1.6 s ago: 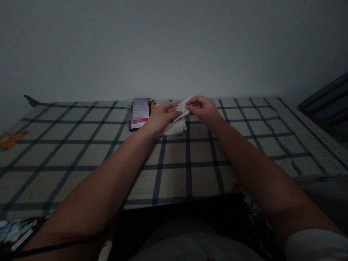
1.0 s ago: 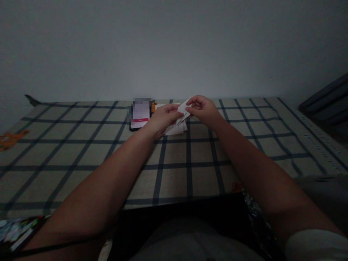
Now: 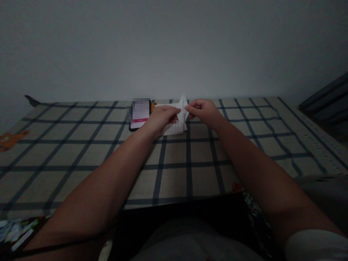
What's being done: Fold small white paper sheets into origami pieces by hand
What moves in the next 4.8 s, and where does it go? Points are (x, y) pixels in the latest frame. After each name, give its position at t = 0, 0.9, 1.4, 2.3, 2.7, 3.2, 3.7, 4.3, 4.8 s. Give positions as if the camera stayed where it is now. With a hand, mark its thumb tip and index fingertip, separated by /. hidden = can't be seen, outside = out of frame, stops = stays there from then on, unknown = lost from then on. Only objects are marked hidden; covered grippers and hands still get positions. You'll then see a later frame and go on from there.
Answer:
folded white origami paper: (182, 109) (180, 108) (179, 107) (179, 107) (178, 107) (177, 106) (175, 105) (176, 105) (173, 105)
left hand: (181, 111)/(177, 115) (184, 109)/(180, 112) (182, 108)/(177, 113) (184, 103)/(179, 110) (183, 103)/(178, 110) (185, 108)/(180, 109) (183, 106)/(177, 107) (185, 108)/(180, 108) (183, 106)/(177, 108)
right hand: (182, 108)/(187, 111) (180, 110)/(185, 114) (179, 110)/(184, 115) (179, 114)/(182, 116) (179, 114)/(182, 116) (181, 113)/(183, 114) (180, 112)/(183, 116) (182, 112)/(186, 116) (183, 112)/(187, 118)

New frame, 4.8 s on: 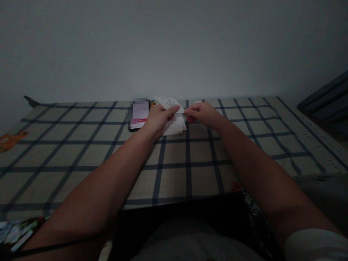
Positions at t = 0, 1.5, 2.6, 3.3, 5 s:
folded white origami paper: (172, 105) (177, 111) (178, 112) (182, 106) (177, 118)
left hand: (183, 107)/(177, 108) (182, 107)/(178, 113) (183, 112)/(181, 111) (184, 110)/(181, 105) (181, 117)/(177, 118)
right hand: (183, 112)/(187, 118) (181, 114)/(182, 116) (183, 112)/(187, 114) (180, 103)/(185, 109) (184, 113)/(183, 109)

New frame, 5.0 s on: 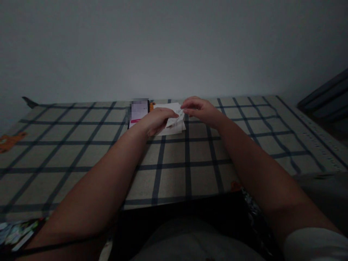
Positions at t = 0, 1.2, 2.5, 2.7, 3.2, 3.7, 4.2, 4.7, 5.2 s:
folded white origami paper: (176, 117) (175, 124) (176, 123) (176, 122) (177, 121) (179, 118) (179, 120) (179, 110) (180, 112)
left hand: (180, 117)/(176, 118) (175, 124)/(175, 124) (184, 121)/(173, 126) (183, 119)/(172, 125) (182, 119)/(171, 124) (182, 118)/(174, 122) (184, 117)/(178, 124) (180, 109)/(173, 118) (181, 113)/(176, 120)
right hand: (182, 112)/(181, 109) (185, 120)/(184, 120) (184, 117)/(185, 117) (183, 116)/(185, 114) (182, 116)/(182, 111) (182, 108)/(182, 110) (182, 112)/(188, 117) (177, 109)/(182, 113) (180, 112)/(185, 113)

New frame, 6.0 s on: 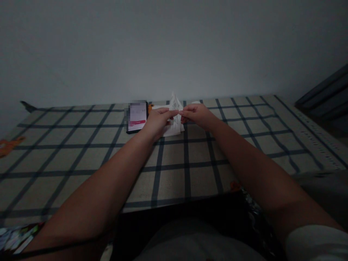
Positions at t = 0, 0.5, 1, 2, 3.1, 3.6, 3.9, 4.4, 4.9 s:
right hand: (176, 113)/(181, 117) (177, 113)/(180, 115) (179, 110)/(183, 105) (184, 112)/(181, 113) (182, 104)/(181, 103) (178, 108)/(183, 114) (179, 108)/(183, 115) (178, 110)/(183, 116) (181, 105)/(184, 109)

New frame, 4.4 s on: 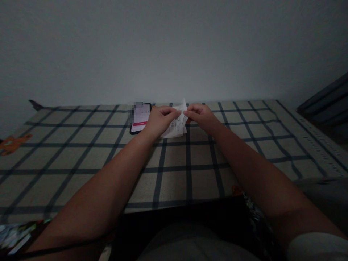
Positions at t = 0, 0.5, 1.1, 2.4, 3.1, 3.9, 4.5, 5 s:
folded white origami paper: (182, 115) (181, 114) (183, 116) (176, 121) (177, 116) (182, 119) (181, 114) (182, 112)
right hand: (181, 113)/(186, 118) (184, 108)/(186, 111) (183, 111)/(187, 113) (179, 122)/(178, 122) (181, 119)/(178, 117) (183, 112)/(187, 114) (182, 107)/(187, 107) (182, 112)/(187, 112)

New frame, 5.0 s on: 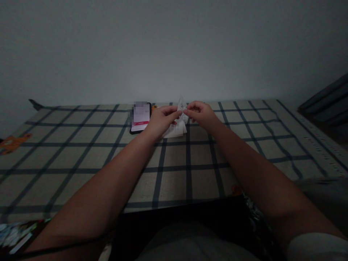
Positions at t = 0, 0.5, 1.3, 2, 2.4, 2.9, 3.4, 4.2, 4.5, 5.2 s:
left hand: (184, 112)/(182, 114) (183, 109)/(179, 111) (180, 110)/(180, 102) (181, 111)/(180, 108) (180, 111)/(178, 105) (180, 115)/(181, 110) (180, 107)/(173, 97) (182, 113)/(173, 96) (182, 115)/(175, 97) (181, 118)/(182, 100)

